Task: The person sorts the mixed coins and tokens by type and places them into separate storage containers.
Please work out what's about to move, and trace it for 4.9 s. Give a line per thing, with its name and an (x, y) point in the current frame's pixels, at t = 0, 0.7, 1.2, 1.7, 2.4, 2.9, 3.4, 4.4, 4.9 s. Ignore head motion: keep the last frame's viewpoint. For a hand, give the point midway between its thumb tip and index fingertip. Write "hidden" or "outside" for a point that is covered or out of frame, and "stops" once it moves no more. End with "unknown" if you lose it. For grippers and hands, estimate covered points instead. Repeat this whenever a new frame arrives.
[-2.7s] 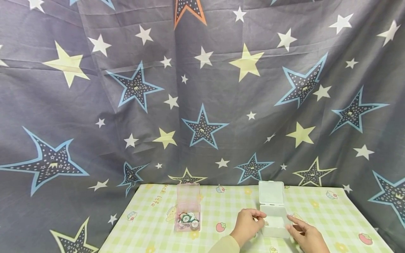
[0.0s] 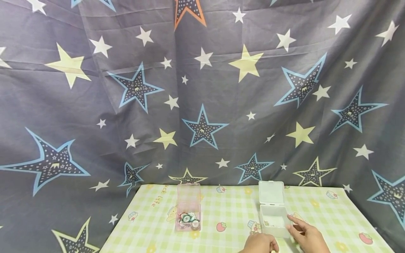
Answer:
small gold coin: (273, 251) hidden hidden hidden (266, 224) (267, 219) stops

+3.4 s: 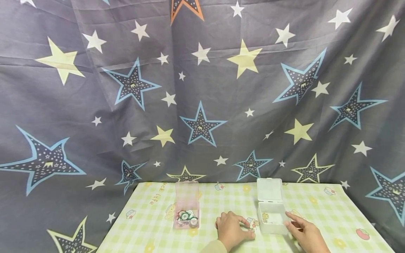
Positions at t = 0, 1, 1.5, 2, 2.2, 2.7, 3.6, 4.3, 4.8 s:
small gold coin: hidden hidden (253, 226) (252, 216) (259, 213) (262, 214) hidden hidden hidden
left hand: (247, 230) (247, 230) (248, 227) (247, 216) (253, 213) (257, 213) (250, 222) (249, 229) (248, 230)

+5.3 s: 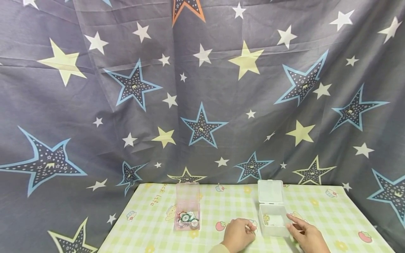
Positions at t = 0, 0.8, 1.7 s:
left hand: (248, 232) (248, 223) unknown

